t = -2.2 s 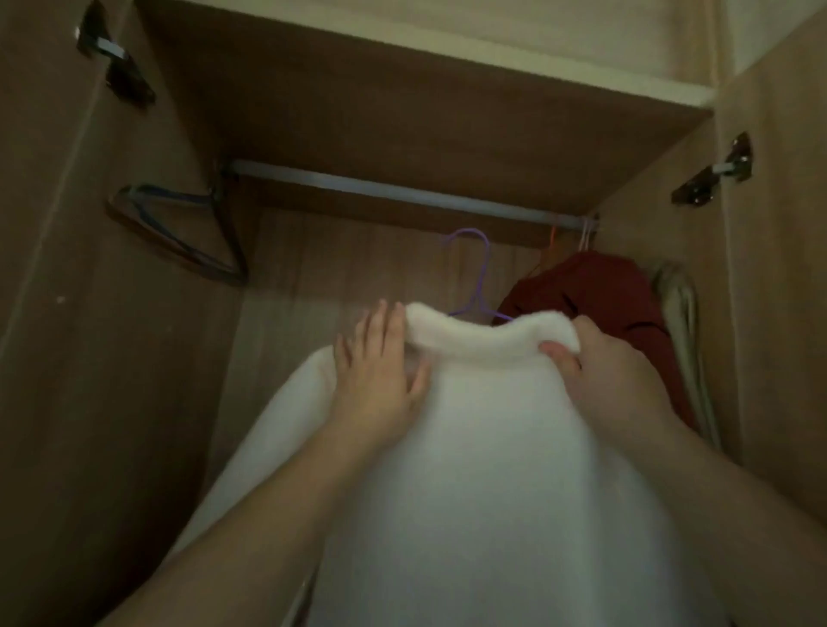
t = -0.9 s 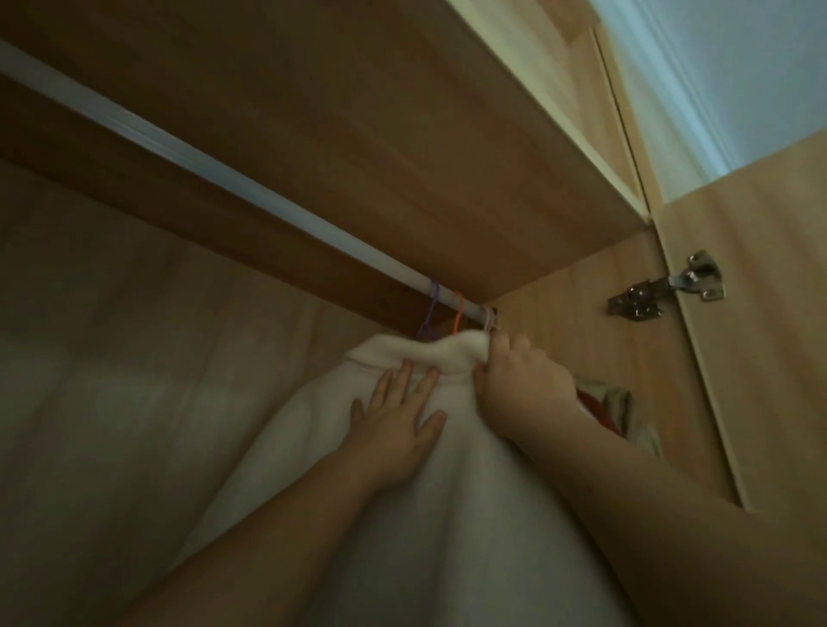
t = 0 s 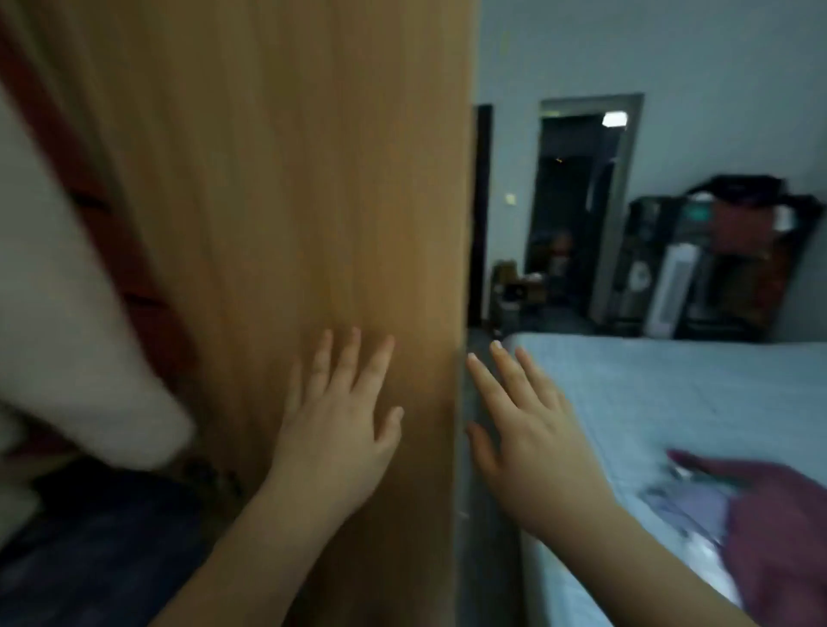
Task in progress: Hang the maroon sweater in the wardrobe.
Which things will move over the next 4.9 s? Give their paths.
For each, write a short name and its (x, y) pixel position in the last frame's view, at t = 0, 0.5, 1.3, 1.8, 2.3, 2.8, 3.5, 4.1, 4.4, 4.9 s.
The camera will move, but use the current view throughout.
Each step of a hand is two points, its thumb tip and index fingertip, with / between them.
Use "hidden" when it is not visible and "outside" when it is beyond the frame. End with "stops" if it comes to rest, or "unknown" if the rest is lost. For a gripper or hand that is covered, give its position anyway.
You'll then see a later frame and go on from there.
maroon sweater on teal hanger: (779, 537) (779, 537) (779, 537) (779, 537) (794, 538) (799, 538) outside outside outside outside
left hand: (402, 403)/(384, 328) outside/(817, 516) outside outside outside outside outside outside outside outside
right hand: (474, 426)/(477, 359) outside outside outside outside outside outside outside outside outside

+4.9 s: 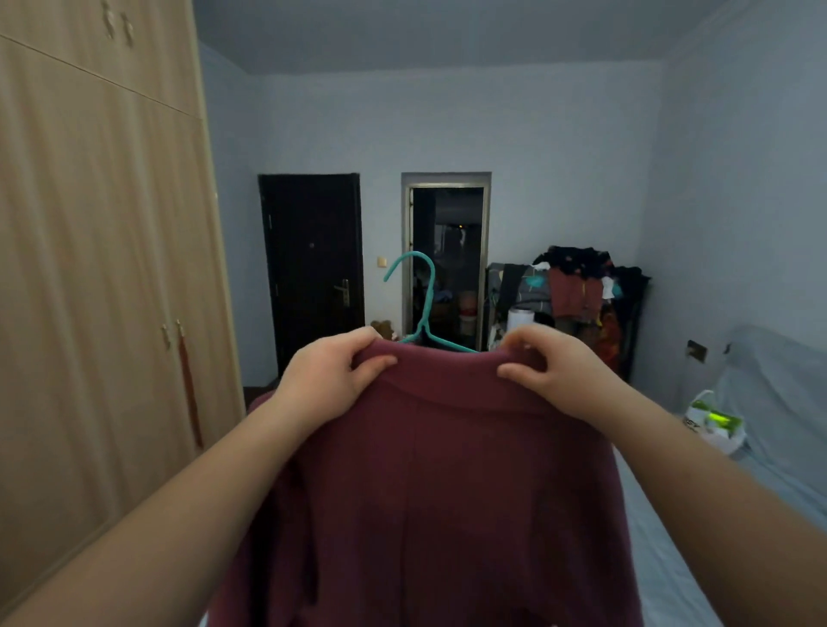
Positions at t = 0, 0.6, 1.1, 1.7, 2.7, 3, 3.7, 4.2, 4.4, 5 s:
maroon sweater on teal hanger: (439, 517) (437, 479) (457, 487) (465, 500) (491, 476) (486, 481) (510, 481) (496, 487) (506, 491) (392, 556)
left hand: (389, 356)/(378, 352) (416, 313)/(398, 309) (372, 353)/(380, 349) (410, 351)/(409, 351) (424, 330)/(420, 333) (436, 340)/(416, 340) (384, 360)/(392, 363) (353, 354)/(368, 361) (399, 354)/(402, 365) (305, 418)/(287, 423)
right hand: (498, 369)/(498, 353) (499, 320)/(497, 318) (521, 332)/(511, 327) (607, 336)/(588, 329) (609, 325)/(584, 321) (541, 347)/(545, 346) (560, 336)/(557, 333) (551, 342)/(542, 339) (539, 354)/(535, 356) (404, 412)/(403, 379)

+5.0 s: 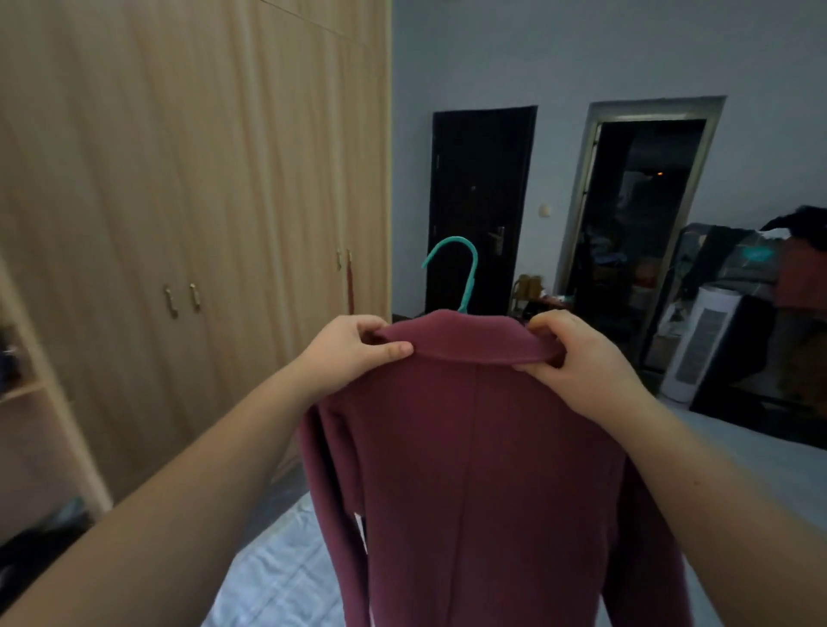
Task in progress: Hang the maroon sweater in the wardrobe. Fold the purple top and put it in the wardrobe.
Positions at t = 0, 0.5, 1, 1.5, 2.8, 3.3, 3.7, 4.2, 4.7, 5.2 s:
maroon sweater on teal hanger: (478, 498) (90, 493) outside outside outside outside outside outside outside hidden
left hand: (413, 345)/(400, 346) outside outside outside outside outside outside outside outside outside
right hand: (514, 367)/(521, 333) (53, 336)/(94, 339) outside outside outside outside outside outside outside outside/(14, 404)

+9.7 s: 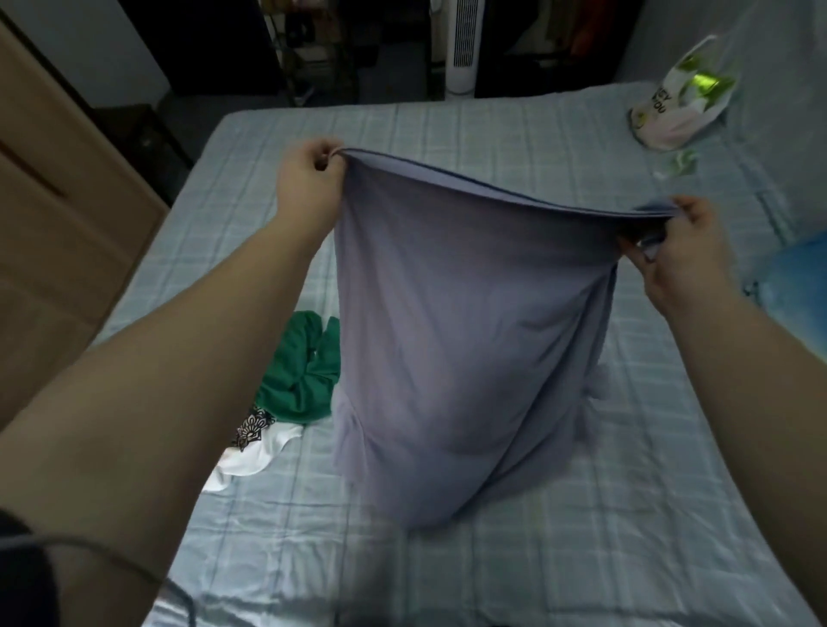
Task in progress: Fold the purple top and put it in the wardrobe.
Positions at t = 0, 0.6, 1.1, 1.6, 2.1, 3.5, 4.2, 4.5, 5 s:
purple polo shirt: (465, 336) (501, 270) (524, 472) (517, 576) (524, 532) (520, 502) (515, 487) (516, 437) (508, 430)
left hand: (337, 157)/(349, 157) (351, 89)/(369, 85) (370, 446)/(387, 447) outside (437, 569)/(454, 551) (500, 435)/(491, 429) (512, 423)/(502, 399) (467, 335)/(475, 314) (465, 329)/(467, 308)
right hand: (656, 218)/(658, 206) (740, 159)/(753, 134) (702, 520)/(683, 501) outside outside/(687, 617) (578, 455)/(569, 449) (558, 436)/(551, 429) (560, 347)/(548, 342) (552, 333)/(557, 323)

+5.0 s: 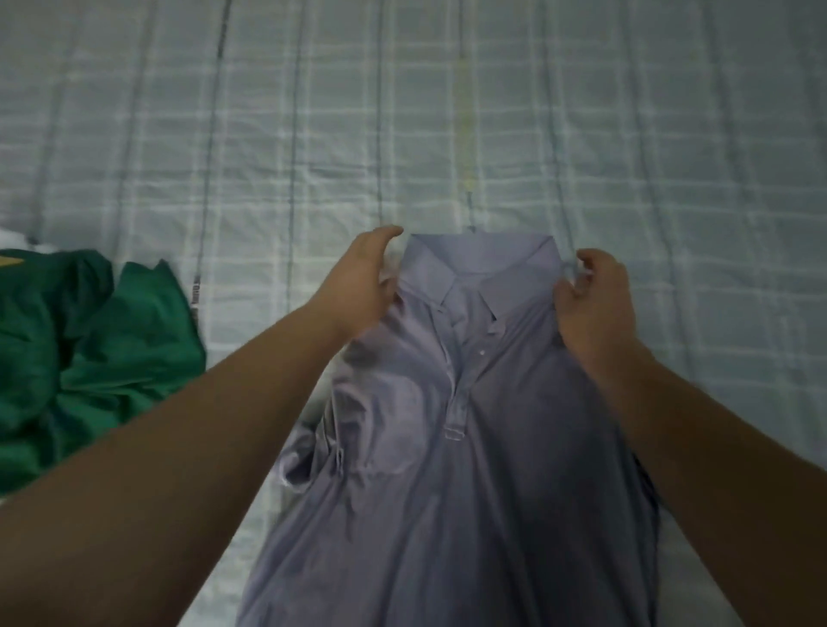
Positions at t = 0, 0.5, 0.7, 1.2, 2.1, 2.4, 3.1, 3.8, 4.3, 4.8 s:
purple polo shirt: (465, 504) (426, 564) (412, 572) (390, 552) (377, 510) (392, 494) (400, 505) (430, 548) (412, 518) (411, 537)
left hand: (391, 282)/(397, 236) (281, 465)/(289, 433) (219, 416)/(222, 419) (167, 401)/(162, 387) (176, 389)/(170, 382) (210, 362)/(213, 370) (170, 352)/(172, 322) (351, 421)/(370, 379) (292, 472)/(300, 450) (275, 488)/(281, 469)
right hand: (565, 290)/(576, 265) (345, 409)/(321, 386) (346, 400)/(327, 373) (318, 371)/(319, 360) (287, 311)/(299, 290) (281, 376)/(305, 327) (250, 375)/(276, 323) (422, 407)/(422, 360) (321, 329)/(331, 336) (385, 341)/(396, 364)

